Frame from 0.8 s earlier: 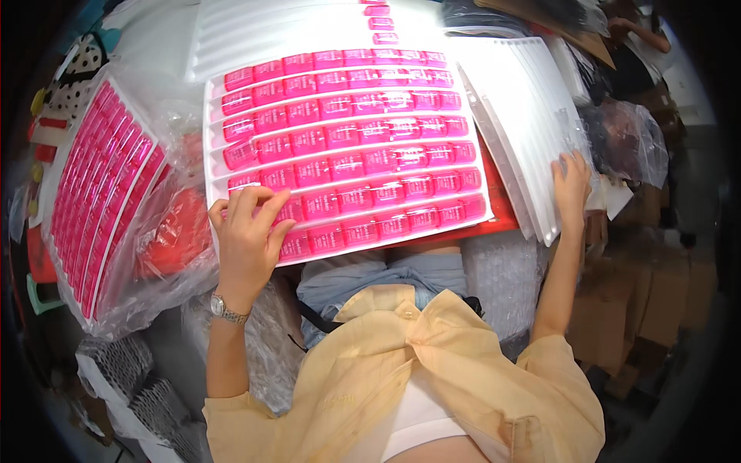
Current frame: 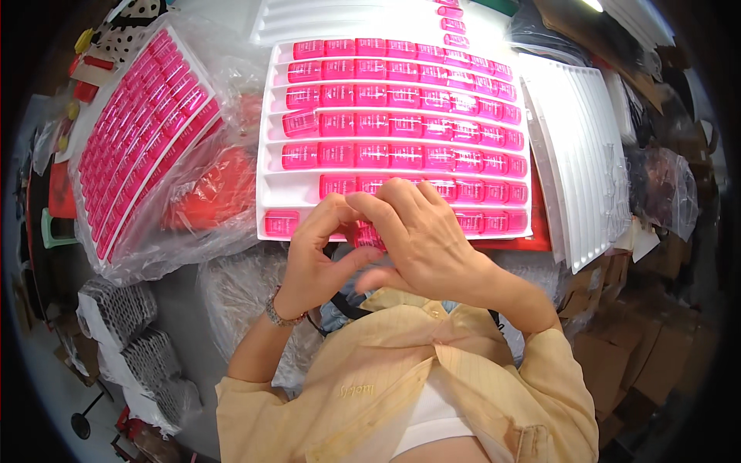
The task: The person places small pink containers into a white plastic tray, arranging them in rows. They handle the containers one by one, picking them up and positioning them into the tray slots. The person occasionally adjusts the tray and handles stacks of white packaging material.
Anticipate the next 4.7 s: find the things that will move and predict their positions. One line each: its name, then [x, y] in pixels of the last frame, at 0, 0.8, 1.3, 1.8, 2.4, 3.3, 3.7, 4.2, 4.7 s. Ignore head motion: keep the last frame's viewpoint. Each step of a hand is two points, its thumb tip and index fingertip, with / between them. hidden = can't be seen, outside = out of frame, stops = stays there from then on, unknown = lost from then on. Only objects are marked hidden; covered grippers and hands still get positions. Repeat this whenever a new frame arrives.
small pink container: [366, 234] [304, 190] [304, 190] [304, 190] [304, 190] [304, 190] [304, 190] hidden hidden
small pink container: [281, 222] [284, 223] [323, 242] [298, 225] [298, 225] [298, 225] [298, 225] hidden hidden
white tray full of pink containers: [139, 137] [139, 137] [139, 137] [139, 137] [139, 137] [136, 136] [184, 99] [402, 115] [407, 137]
left hand: [378, 256]/[371, 216] [286, 238]/[284, 207] [341, 259]/[312, 228] [300, 209]/[285, 190] [294, 134]/[272, 112] [72, 163]/[75, 168] [79, 102]/[84, 96] [268, 17]/[270, 20] [270, 52]/[272, 56]
right hand: [357, 280]/[364, 204] [613, 214]/[616, 205] [334, 251]/[323, 222] [536, 156]/[536, 146] [330, 85]/[325, 69] [186, 79]/[195, 89] [344, 21]/[333, 39] [564, 199]/[555, 188] [541, 209]/[533, 201]

